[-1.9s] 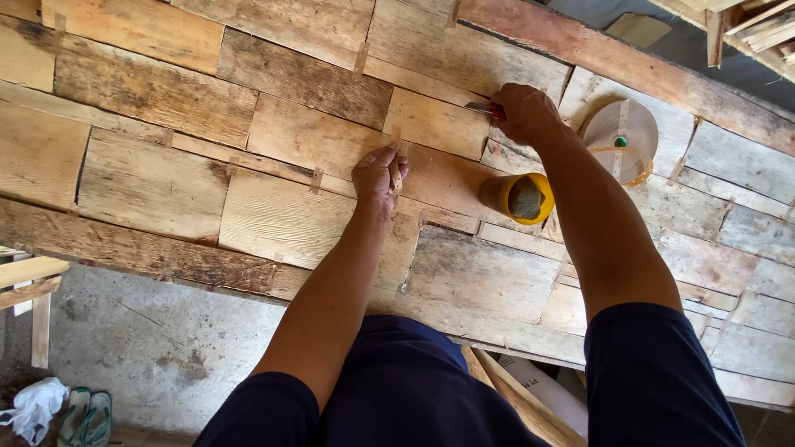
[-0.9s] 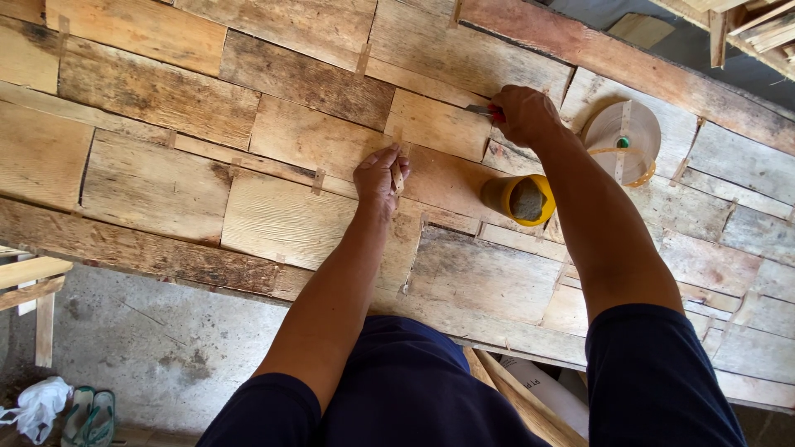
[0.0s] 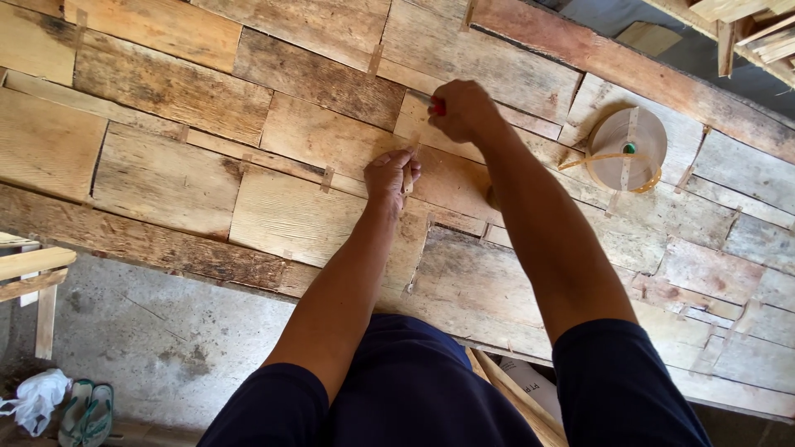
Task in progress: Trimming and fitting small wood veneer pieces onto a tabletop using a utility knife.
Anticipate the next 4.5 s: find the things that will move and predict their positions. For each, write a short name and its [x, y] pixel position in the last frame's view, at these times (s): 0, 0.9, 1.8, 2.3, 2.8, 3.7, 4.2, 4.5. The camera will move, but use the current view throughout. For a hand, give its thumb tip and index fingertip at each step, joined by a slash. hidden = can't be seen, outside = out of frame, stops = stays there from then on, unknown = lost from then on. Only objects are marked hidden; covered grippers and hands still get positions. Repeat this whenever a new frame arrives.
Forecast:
red utility knife: [437, 107] [426, 141] [424, 145] [425, 145] [444, 151] [442, 119] stops
strip of brown paper tape: [407, 175] [402, 177] [401, 179] [401, 179] [408, 181] [422, 173] stops
left hand: [411, 149]/[411, 152] [398, 148]/[397, 152] [391, 150]/[392, 155] [393, 149]/[395, 153] [402, 148]/[402, 152] [426, 144]/[423, 155] stops
right hand: [430, 122]/[438, 115] [438, 146]/[432, 139] [428, 148]/[429, 143] [422, 155]/[428, 147] [432, 151]/[441, 143] [432, 133]/[440, 124] stops

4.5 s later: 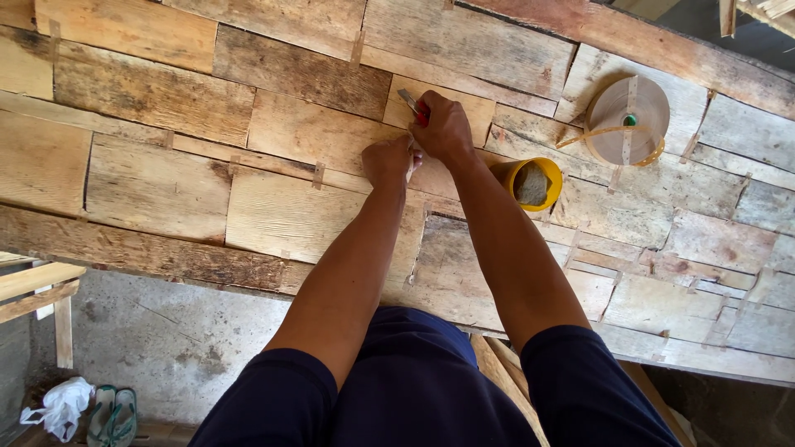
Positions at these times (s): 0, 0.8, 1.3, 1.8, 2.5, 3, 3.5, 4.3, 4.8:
red utility knife: [420, 113] [433, 105] [432, 112] [433, 108] [439, 146] [436, 149] [438, 154] [435, 150] [438, 113]
strip of brown paper tape: [410, 164] [412, 160] [408, 157] [410, 157] [405, 158] [405, 158] [407, 157] [404, 158] [388, 171]
left hand: [410, 133]/[411, 146] [412, 137]/[410, 146] [395, 130]/[403, 141] [401, 132]/[407, 141] [404, 133]/[407, 133] [405, 131]/[408, 136] [408, 132]/[411, 136] [406, 129]/[405, 136] [374, 135]/[377, 143]
right hand: [415, 124]/[423, 115] [414, 115]/[438, 110] [414, 129]/[437, 110] [414, 126]/[437, 106] [437, 154]/[441, 136] [434, 156]/[437, 139] [432, 157]/[436, 142] [433, 156]/[439, 141] [417, 122]/[442, 110]

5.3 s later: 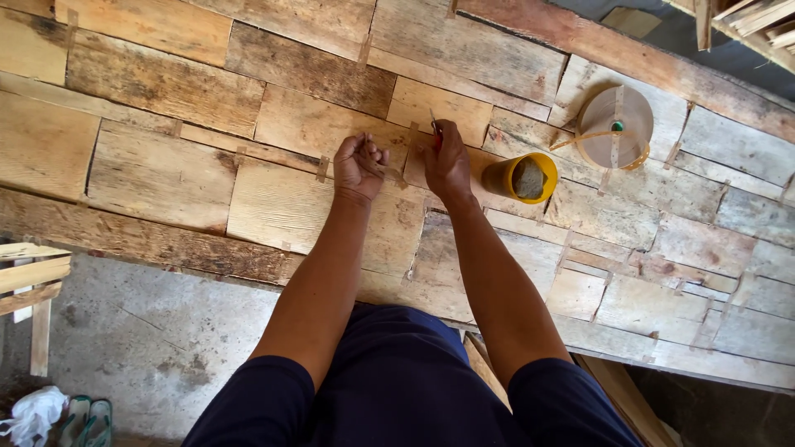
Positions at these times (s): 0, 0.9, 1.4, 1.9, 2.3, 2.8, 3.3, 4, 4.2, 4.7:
red utility knife: [437, 138] [392, 157] [385, 169] [354, 216] [383, 159] [387, 87] [383, 85] [381, 84] [391, 76] [395, 78]
strip of brown paper tape: [384, 169] [362, 182] [362, 184] [334, 195] [344, 183] [378, 102] [378, 106] [377, 105] [380, 98] [381, 98]
left hand: [359, 134]/[365, 137] [344, 170]/[366, 179] [343, 172]/[362, 187] [302, 127]/[315, 130] [341, 142]/[348, 143] [381, 113]/[381, 125] [378, 106]/[361, 120] [378, 103]/[361, 119] [379, 103]/[361, 123] [381, 94]/[359, 118]
right hand: [424, 143]/[435, 125] [370, 169]/[371, 149] [367, 181]/[370, 160] [353, 211]/[352, 201] [368, 167]/[375, 147] [381, 100]/[389, 79] [380, 93]/[386, 77] [376, 90]/[389, 77] [387, 85]/[397, 70] [382, 94]/[399, 77]

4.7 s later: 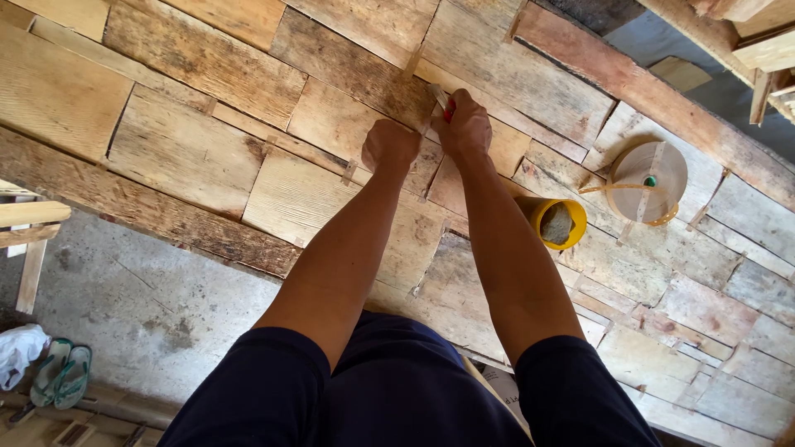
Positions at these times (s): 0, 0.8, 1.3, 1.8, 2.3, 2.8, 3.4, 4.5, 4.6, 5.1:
red utility knife: [447, 108] [443, 113] [453, 144] [451, 155] [451, 156] [449, 157] [448, 158] [451, 120] [449, 120] [464, 148]
strip of brown paper tape: [429, 125] [419, 135] [410, 156] [414, 154] [413, 156] [413, 158] [412, 158] [404, 151] [402, 151] [412, 157]
left hand: [430, 122]/[401, 140] [423, 133]/[412, 151] [415, 136]/[412, 143] [411, 134]/[406, 141] [416, 134]/[412, 140] [418, 134]/[416, 140] [417, 134]/[414, 137] [403, 122]/[405, 132] [401, 120]/[403, 130] [409, 142]/[414, 146]
right hand: [430, 121]/[451, 109] [425, 129]/[451, 106] [447, 149]/[458, 135] [447, 161]/[453, 145] [445, 160]/[451, 148] [444, 162]/[451, 151] [440, 163]/[451, 152] [429, 131]/[460, 121] [427, 132]/[458, 119] [444, 148]/[447, 141]

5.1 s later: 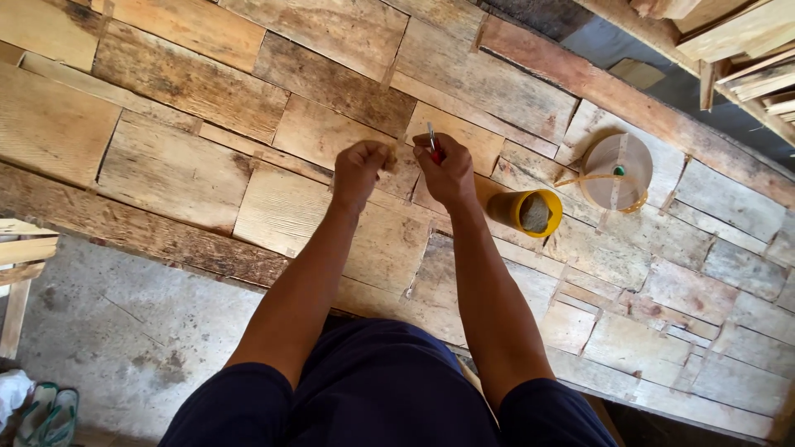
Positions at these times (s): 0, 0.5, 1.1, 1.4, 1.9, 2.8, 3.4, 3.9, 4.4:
red utility knife: [435, 148] [408, 199] [420, 283] [434, 326] [438, 360] [389, 389] [442, 205] [447, 107] [439, 89]
strip of brown paper tape: [389, 161] [381, 206] [399, 283] [411, 325] [417, 363] [357, 393] [419, 214] [428, 124] [428, 108]
left hand: [384, 148]/[390, 152] [382, 200]/[385, 201] [398, 281]/[397, 277] [411, 327]/[411, 322] [418, 365]/[418, 358] [320, 337]/[344, 306] [409, 222]/[408, 219] [425, 133]/[423, 140] [428, 113]/[411, 138]
right hand: [417, 149]/[419, 143] [392, 201]/[398, 190] [403, 286]/[410, 266] [417, 327]/[424, 316] [423, 360]/[436, 354] [381, 389]/[384, 380] [428, 212]/[442, 193] [437, 119]/[448, 97] [431, 102]/[442, 84]

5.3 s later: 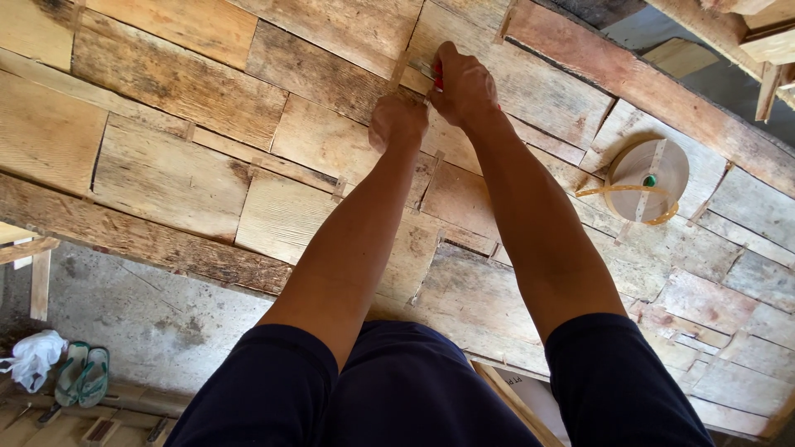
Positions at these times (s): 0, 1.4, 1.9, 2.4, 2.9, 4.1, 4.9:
red utility knife: [437, 78] [456, 76] [459, 112] [458, 114] [456, 114] [452, 87] [426, 270]
strip of brown paper tape: [425, 101] [426, 103] [419, 126] [417, 132] [416, 135] [394, 121] [397, 120]
left hand: [424, 104]/[407, 115] [429, 100]/[410, 122] [422, 113]/[422, 121] [426, 118]/[424, 121] [427, 115]/[424, 118] [378, 80]/[393, 94] [376, 91]/[387, 95]
right hand: [431, 97]/[441, 69] [442, 83]/[466, 60] [456, 120]/[459, 103] [455, 121]/[456, 106] [456, 116]/[455, 109] [426, 100]/[459, 85] [425, 266]/[426, 256]

